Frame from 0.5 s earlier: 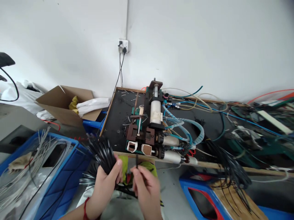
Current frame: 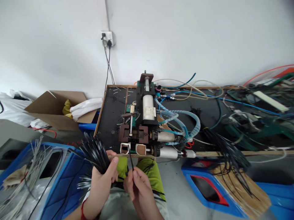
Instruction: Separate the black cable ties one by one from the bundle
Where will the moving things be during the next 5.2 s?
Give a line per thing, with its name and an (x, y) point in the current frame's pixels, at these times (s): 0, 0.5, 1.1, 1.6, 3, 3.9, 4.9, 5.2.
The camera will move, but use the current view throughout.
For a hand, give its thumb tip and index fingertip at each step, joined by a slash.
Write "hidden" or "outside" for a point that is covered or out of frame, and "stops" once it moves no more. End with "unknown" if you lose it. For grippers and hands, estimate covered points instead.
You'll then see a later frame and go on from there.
black cable tie: (132, 163) (133, 155) (131, 156) (138, 171) hidden hidden hidden hidden
black cable tie: hidden hidden hidden hidden (121, 165) (129, 152) (131, 154) (130, 154)
left hand: (116, 157)/(114, 155) (116, 153)/(114, 156) (112, 154)/(113, 156) (118, 163)/(114, 179) (116, 156)/(115, 153) (117, 151)/(116, 152) (118, 153)/(118, 158) (118, 151)/(117, 156)
right hand: (134, 169)/(129, 182) (134, 159)/(133, 168) (133, 158)/(128, 167) (137, 179)/(140, 196) (124, 171)/(119, 180) (131, 155)/(127, 159) (132, 159)/(129, 168) (131, 158)/(127, 167)

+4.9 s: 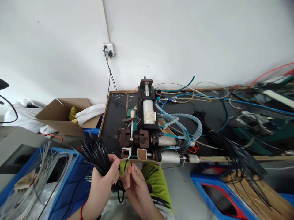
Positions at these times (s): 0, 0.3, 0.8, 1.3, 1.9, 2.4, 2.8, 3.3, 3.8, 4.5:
bundle of black cable ties: (98, 156) (98, 156) (98, 155) (89, 170) (105, 175) (113, 165) (106, 160) (96, 156) (93, 155) (93, 156)
black cable tie: (132, 159) (131, 158) (129, 159) (127, 171) (135, 187) hidden hidden hidden hidden hidden
black cable tie: hidden hidden hidden hidden hidden (134, 168) (123, 167) (137, 159) (130, 162) (130, 162)
left hand: (119, 157)/(118, 162) (118, 156)/(118, 160) (112, 156)/(114, 156) (107, 172)/(106, 183) (122, 178)/(117, 193) (128, 171)/(130, 174) (121, 164)/(119, 163) (115, 155)/(114, 152) (112, 155)/(111, 157) (112, 156)/(111, 158)
right hand: (133, 164)/(130, 173) (132, 162)/(129, 171) (131, 162)/(127, 171) (126, 181)/(122, 193) (134, 180)/(140, 196) (133, 170)/(129, 174) (124, 173)/(123, 181) (137, 168)/(133, 181) (132, 165)/(130, 177) (132, 165)/(131, 178)

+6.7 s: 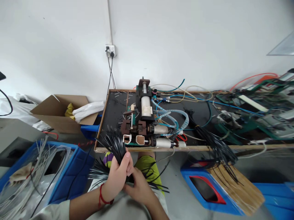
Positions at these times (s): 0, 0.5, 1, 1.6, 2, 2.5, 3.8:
bundle of black cable ties: (118, 149) (119, 154) (114, 159) (107, 157) (120, 155) (107, 149) (96, 143)
black cable tie: hidden hidden hidden hidden (138, 151) (125, 151) (132, 147)
left hand: (129, 151)/(129, 156) (136, 162)/(132, 159) (130, 160)/(131, 169) (127, 162)/(125, 169) (139, 163)/(134, 175) (127, 150)/(127, 151) (112, 140)/(112, 144)
right hand: (124, 183)/(123, 174) (127, 177)/(128, 158) unknown

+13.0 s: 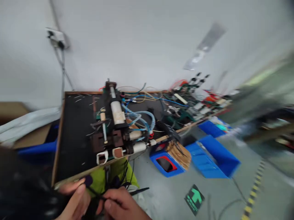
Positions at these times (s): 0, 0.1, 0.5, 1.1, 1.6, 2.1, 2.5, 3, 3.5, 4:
bundle of black cable ties: hidden (41, 206) (53, 206) (59, 191) (67, 187) (65, 189) (66, 200) (74, 206) (59, 205) (59, 191)
black cable tie: (96, 194) (103, 197) (103, 191) (114, 166) (113, 164) (111, 164) (112, 167) hidden hidden hidden
black cable tie: hidden hidden hidden hidden hidden hidden hidden (108, 178) (137, 169) (104, 185)
right hand: (107, 206)/(97, 219) (109, 204)/outside (108, 198)/(106, 208) (116, 172)/(116, 181) (115, 167)/(115, 174) (113, 168)/(114, 175) (113, 167)/(109, 176) (132, 182)/(142, 194) (136, 172)/(129, 178) (109, 188)/(108, 205)

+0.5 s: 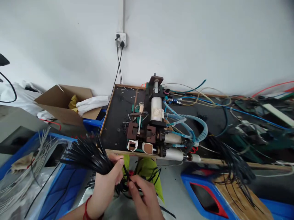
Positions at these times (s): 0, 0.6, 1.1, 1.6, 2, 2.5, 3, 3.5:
bundle of black cable ties: (95, 159) (100, 151) (104, 151) (103, 153) (102, 160) (106, 168) (98, 161) (100, 152)
black cable tie: (126, 172) (141, 157) (141, 154) (139, 154) (138, 157) hidden hidden hidden
black cable tie: hidden hidden hidden hidden hidden (134, 164) (167, 173) (129, 168)
left hand: (123, 158)/(120, 158) (117, 154)/(119, 156) (124, 155)/(123, 162) (124, 156)/(121, 173) (124, 164)/(119, 169) (133, 177)/(126, 180) (121, 162)/(125, 175) (127, 154)/(124, 152)
right hand: (130, 182)/(126, 188) (142, 163)/(141, 171) (142, 158)/(141, 165) (140, 158)/(139, 164) (140, 158)/(135, 164) (156, 184)/(164, 203) (165, 175)/(155, 176) (133, 173)/(129, 187)

